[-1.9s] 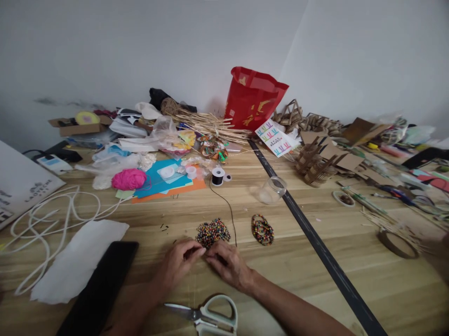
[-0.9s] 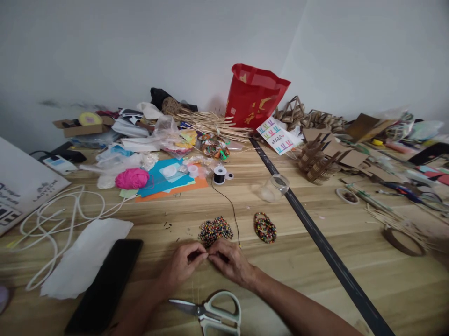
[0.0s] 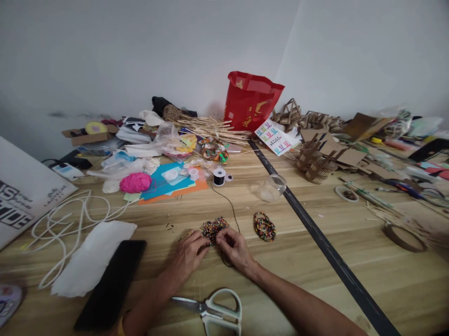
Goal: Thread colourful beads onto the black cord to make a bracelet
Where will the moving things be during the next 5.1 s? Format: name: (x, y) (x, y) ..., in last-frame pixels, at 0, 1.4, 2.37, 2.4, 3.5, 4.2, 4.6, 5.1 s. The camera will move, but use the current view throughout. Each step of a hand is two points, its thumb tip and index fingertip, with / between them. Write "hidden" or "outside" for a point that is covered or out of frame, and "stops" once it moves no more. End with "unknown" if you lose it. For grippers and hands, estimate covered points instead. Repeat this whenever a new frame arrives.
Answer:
right hand: (217, 239)/(217, 242) (214, 248)/(213, 253) stops

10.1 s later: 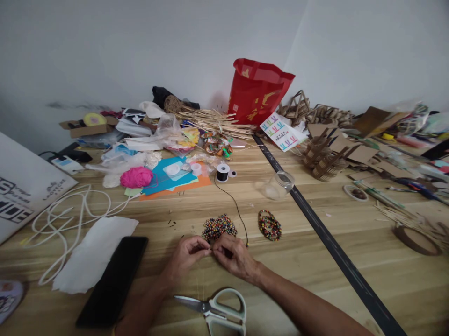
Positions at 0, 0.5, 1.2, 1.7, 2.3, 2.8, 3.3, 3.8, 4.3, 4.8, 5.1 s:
black cord: (245, 226) (244, 226) (244, 227) (243, 227) (244, 228) (243, 262) (246, 249) (246, 249) (246, 231) (245, 228) (244, 227)
small bead: (211, 248) (211, 250) (211, 249) (210, 249) (211, 251) (212, 257) (216, 264) hidden hidden hidden hidden
left hand: (211, 252)/(209, 251) (210, 252)/(208, 251) (210, 252)/(209, 252) (210, 253)/(209, 252) (211, 254)/(208, 254) (212, 258)/(209, 259) (211, 265)/(205, 266) (210, 258)/(205, 259) (209, 255)/(210, 258) (208, 251)/(209, 257) (209, 250)/(210, 257)
right hand: (216, 251)/(214, 256) (216, 251)/(214, 254) (216, 251)/(215, 255) (215, 251)/(214, 256) (212, 256)/(214, 257) (238, 225)/(231, 235) (251, 210)/(244, 220) (248, 213)/(242, 224) (213, 259)/(214, 256) (215, 254)/(213, 257) (215, 254)/(214, 257)

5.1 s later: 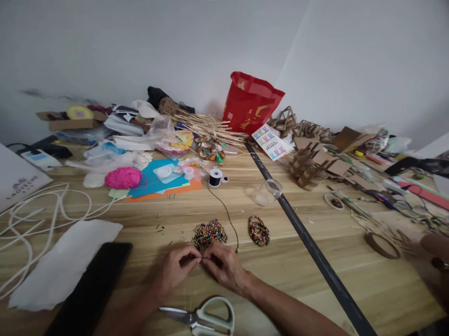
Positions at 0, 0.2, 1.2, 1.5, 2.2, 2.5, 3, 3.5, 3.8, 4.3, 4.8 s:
small bead: hidden hidden hidden hidden hidden hidden (193, 245) (199, 255) stops
left hand: (199, 257)/(199, 263) (199, 257)/(200, 263) (188, 242)/(192, 245) (189, 242)/(194, 244) (191, 239)/(197, 238) (191, 239)/(196, 241) (190, 246)/(193, 246) (197, 258)/(196, 257) stops

